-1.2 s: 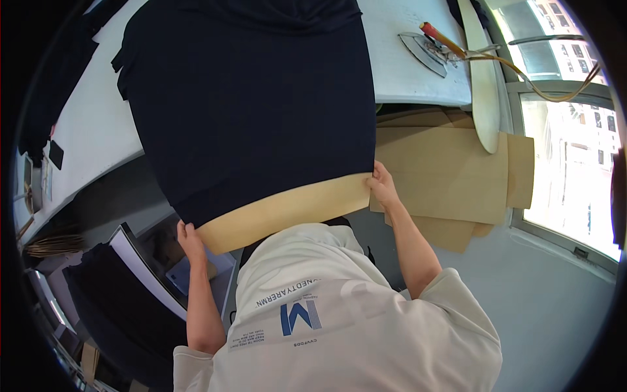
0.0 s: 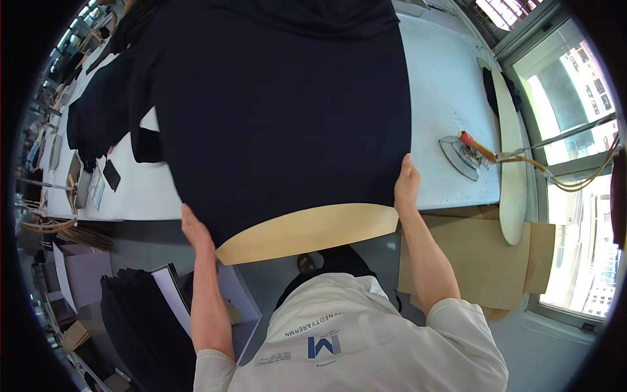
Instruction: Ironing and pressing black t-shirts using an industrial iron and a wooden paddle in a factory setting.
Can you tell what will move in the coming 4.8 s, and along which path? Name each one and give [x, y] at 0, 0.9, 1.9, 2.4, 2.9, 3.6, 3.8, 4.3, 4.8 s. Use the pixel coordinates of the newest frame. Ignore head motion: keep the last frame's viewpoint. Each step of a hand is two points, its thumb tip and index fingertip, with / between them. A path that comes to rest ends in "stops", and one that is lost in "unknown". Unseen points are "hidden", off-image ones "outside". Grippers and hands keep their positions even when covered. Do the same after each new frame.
black long-sleeved shirt: [284, 103] [301, 103] [296, 94] [298, 93] [293, 91] [310, 106] [323, 111] [316, 98] [307, 96]
flat wooden shirt form board: [309, 229] [322, 208] stops
left hand: [183, 204]/[193, 202] [236, 198]/[235, 206] [269, 174]/[272, 158] [265, 183]/[270, 165] [228, 170]/[221, 174] [227, 191]/[223, 198] [225, 196]/[221, 201] [228, 207]/[228, 215] [194, 67]/[194, 66]
right hand: [408, 154]/[395, 162] [413, 179]/[420, 188] [279, 173]/[281, 171] [291, 162]/[293, 160] [310, 141]/[306, 132] [385, 128]/[388, 119] [411, 174]/[411, 179] [409, 193]/[413, 203] [361, 65]/[359, 55]

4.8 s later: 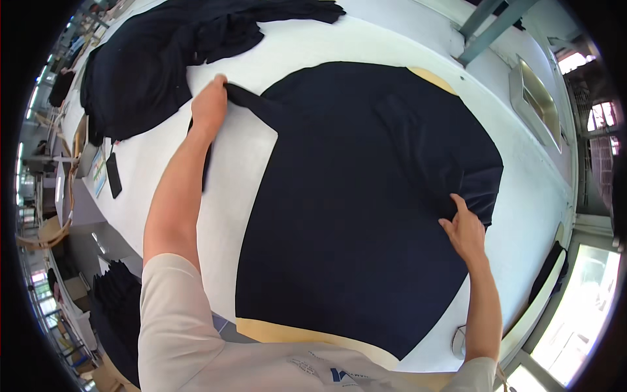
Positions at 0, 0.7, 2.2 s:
black long-sleeved shirt: [362, 201] [382, 194] [377, 186]
left hand: [222, 87]/[223, 82] [270, 161]/[256, 137] [314, 54]/[311, 54]
right hand: [447, 217]/[454, 198] [519, 196]/[509, 205] [483, 132]/[481, 134]

